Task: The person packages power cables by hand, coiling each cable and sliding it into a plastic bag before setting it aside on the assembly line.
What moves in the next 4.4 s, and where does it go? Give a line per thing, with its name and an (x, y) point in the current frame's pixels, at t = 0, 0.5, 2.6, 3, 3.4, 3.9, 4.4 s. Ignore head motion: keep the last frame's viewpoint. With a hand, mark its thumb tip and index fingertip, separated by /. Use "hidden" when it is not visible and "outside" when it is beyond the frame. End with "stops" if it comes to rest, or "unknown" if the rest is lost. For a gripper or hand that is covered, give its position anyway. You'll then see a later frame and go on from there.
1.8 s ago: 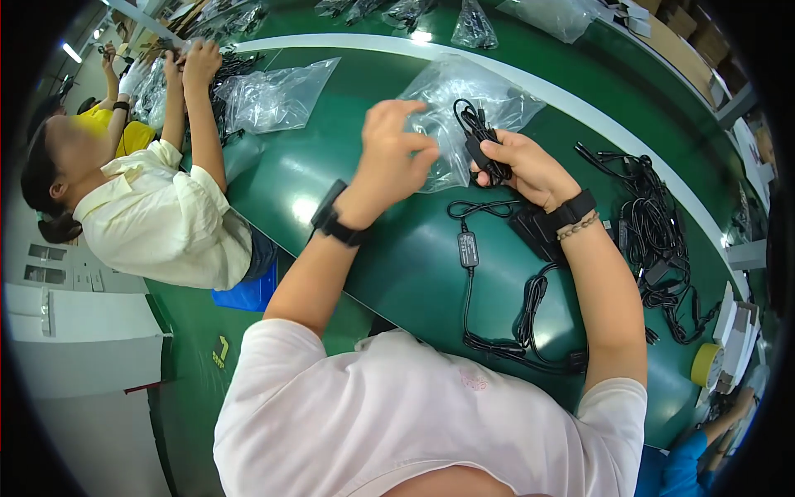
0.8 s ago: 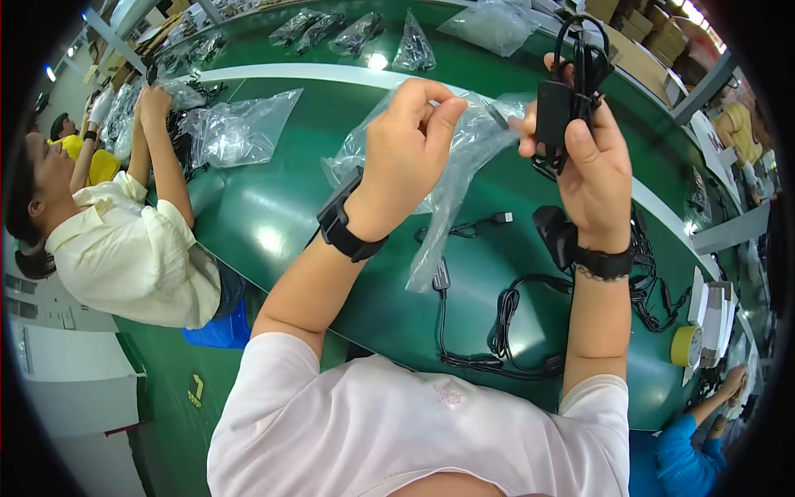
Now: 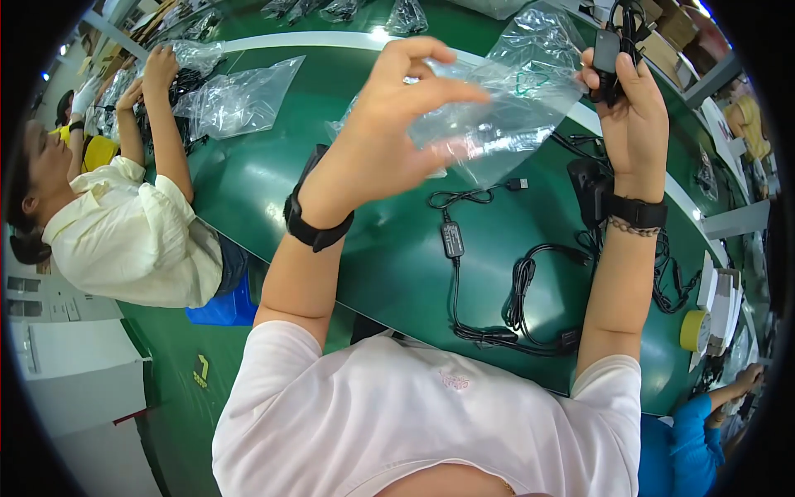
black power cable with inline adapter: (614, 52) (517, 166) (575, 124) (547, 138) (549, 124) (516, 156) (513, 159)
small clear plastic bag: (515, 106) (477, 103) (482, 141) (473, 181) (495, 153) (462, 143) (459, 134)
left hand: (460, 161)/(479, 98) (457, 119)/(430, 93) (500, 146)/(485, 147) (498, 131)/(496, 123) (498, 135)/(496, 134) (473, 107)/(466, 111) (468, 104)/(462, 113)
right hand: (628, 57)/(598, 47) (538, 200)/(516, 140) (589, 124)/(563, 99) (568, 132)/(526, 106) (555, 132)/(530, 106) (524, 181)/(520, 135) (520, 186)/(514, 157)

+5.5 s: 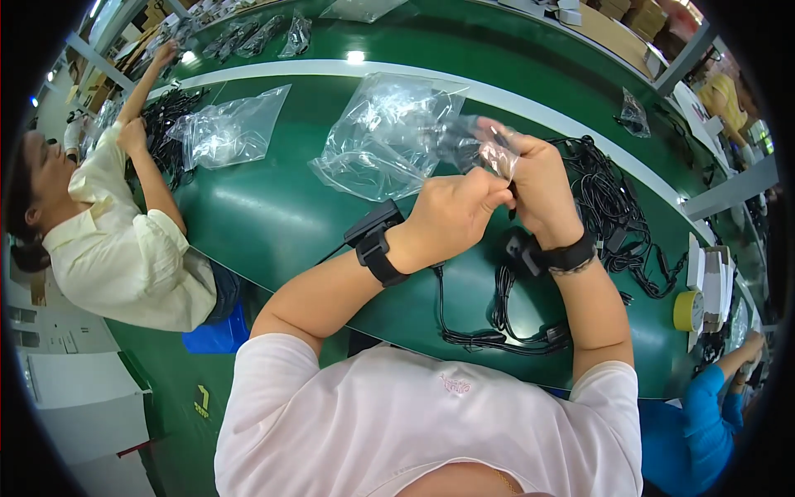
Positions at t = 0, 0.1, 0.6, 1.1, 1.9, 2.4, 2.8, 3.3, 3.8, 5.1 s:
black power cable with inline adapter: (470, 144) (452, 150) (452, 135) (401, 143) (352, 155) (418, 153) outside (399, 11) stops
small clear plastic bag: (472, 144) (452, 149) (447, 130) (398, 141) (356, 146) (415, 137) outside (399, 11) stops
black power cable with inline adapter: hidden hidden hidden hidden hidden hidden hidden (547, 146) (542, 148) (430, 17)
left hand: (506, 195)/(498, 188) (495, 179)/(485, 174) (445, 122)/(441, 127) (409, 97)/(408, 102) (373, 75)/(384, 87) (384, 78)/(397, 88) (317, 114)/(319, 112) (353, 170)/(352, 165) (336, 168)/(332, 161) (387, 32)/(386, 49)
right hand: (487, 147)/(485, 117) (487, 158)/(476, 130) (469, 157)/(464, 142) (461, 145)/(439, 117) (439, 120)/(422, 105) (489, 122)/(476, 88) outside (559, 122)/(557, 114) (556, 157)/(558, 149) unknown

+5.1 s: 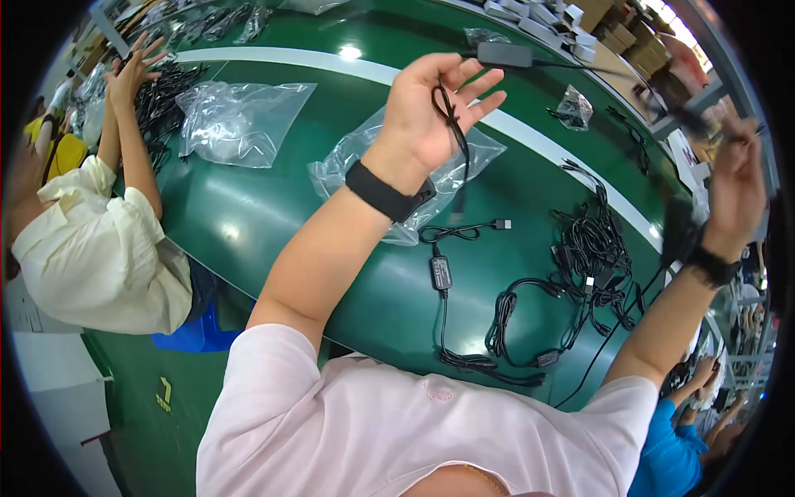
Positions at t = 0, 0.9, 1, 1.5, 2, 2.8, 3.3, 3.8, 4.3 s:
black power cable with inline adapter: (515, 58) (498, 115) (501, 113) (470, 140) (478, 173) (517, 144) (475, 155) (518, 130) (518, 158)
small clear plastic bag: hidden hidden hidden hidden hidden hidden (388, 175) (396, 196) (469, 177)
large clear bag of packing bags: (404, 168) (404, 168) (404, 168) (404, 168) (404, 168) (410, 153) (412, 152) (458, 157) (458, 157)
left hand: (454, 53)/(451, 72) (536, 108)/(524, 95) (537, 122)/(527, 101) (434, 30)/(429, 40) (464, 42)/(448, 53) (397, 207)/(409, 166) (386, 169)/(392, 159) (336, 107)/(338, 115) (411, 112)/(390, 100)

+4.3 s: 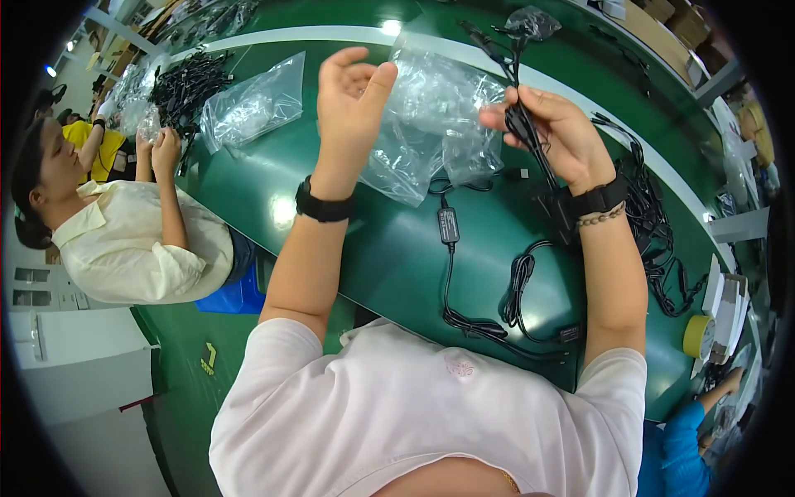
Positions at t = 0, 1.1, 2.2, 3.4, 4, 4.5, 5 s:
black power cable with inline adapter: (519, 106) (467, 121) (443, 128) (440, 100) (457, 116) (466, 122) (456, 116)
small clear plastic bag: (470, 130) (396, 127) (390, 128) (422, 70) (451, 104) (446, 105) (455, 105)
left hand: (398, 72)/(380, 64) (400, 92)/(396, 97) (398, 88)/(401, 91) (457, 142)/(446, 138) (449, 128)/(443, 128) (489, 164)/(477, 159) (459, 130)/(452, 127)
right hand: (525, 84)/(508, 96) (516, 150)/(521, 163) (494, 159)/(496, 150) (503, 141)/(459, 86) (479, 129)/(458, 102) (482, 117)/(469, 110) (493, 129)/(478, 107)

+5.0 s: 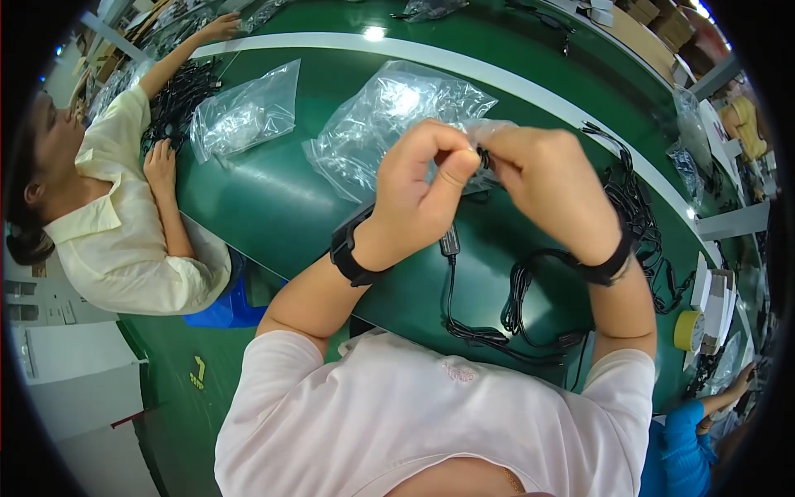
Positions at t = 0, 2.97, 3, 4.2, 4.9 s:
black power cable with inline adapter: (482, 159) (427, 13) stops
small clear plastic bag: (482, 149) (432, 13) stops
black power cable with inline adapter: hidden (539, 125) (535, 130) (386, 128) (431, 138)
left hand: (476, 165)/(469, 161) (535, 124)/(552, 111) (536, 124)/(554, 111) (295, 58)/(308, 79) (422, 68)/(416, 68)
right hand: (502, 159)/(489, 139) (630, 60)/(623, 34) (613, 76)/(608, 50) (508, 195)/(490, 136) (439, 138)/(446, 119)

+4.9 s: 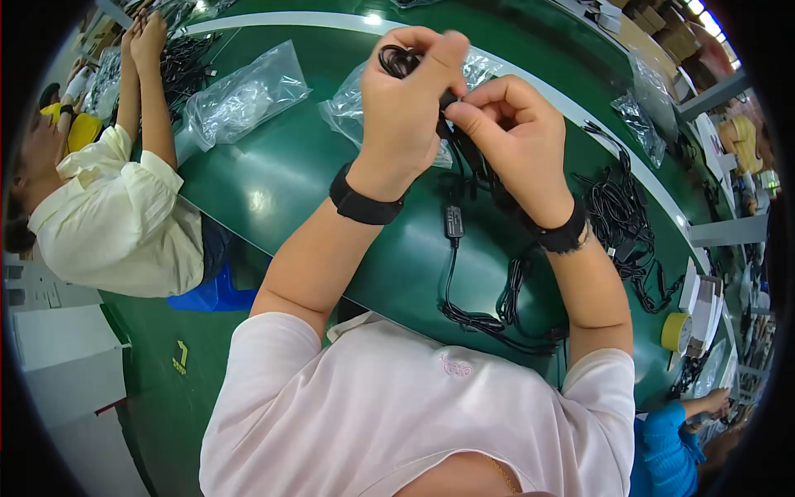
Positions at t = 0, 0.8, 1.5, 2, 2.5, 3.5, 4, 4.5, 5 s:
black power cable with inline adapter: (450, 112) (437, 141) (470, 114) (524, 122) (453, 59) (573, 60) (600, 88) (560, 89) (542, 105)
small clear plastic bag: hidden hidden hidden hidden hidden (482, 99) (510, 106) (475, 127) (496, 137)
large clear bag of packing bags: (391, 106) (391, 106) (391, 106) (391, 106) (402, 91) (418, 84) stops
left hand: (452, 40)/(442, 42) (363, 20)/(392, 39) (488, 59)/(488, 53) (389, 127)/(397, 108) (400, 109)/(402, 71) (410, 36)/(425, 44) (436, 72)/(430, 77) (369, 25)/(361, 19) (506, 157)/(492, 139)
right hand: (456, 114)/(463, 96) (459, 148)/(420, 144) (495, 142)/(485, 115) (541, 134)/(522, 134) (459, 61)/(448, 64) (585, 76)/(542, 54) (614, 107)/(580, 78) (560, 109)/(544, 89) (549, 116)/(527, 106)

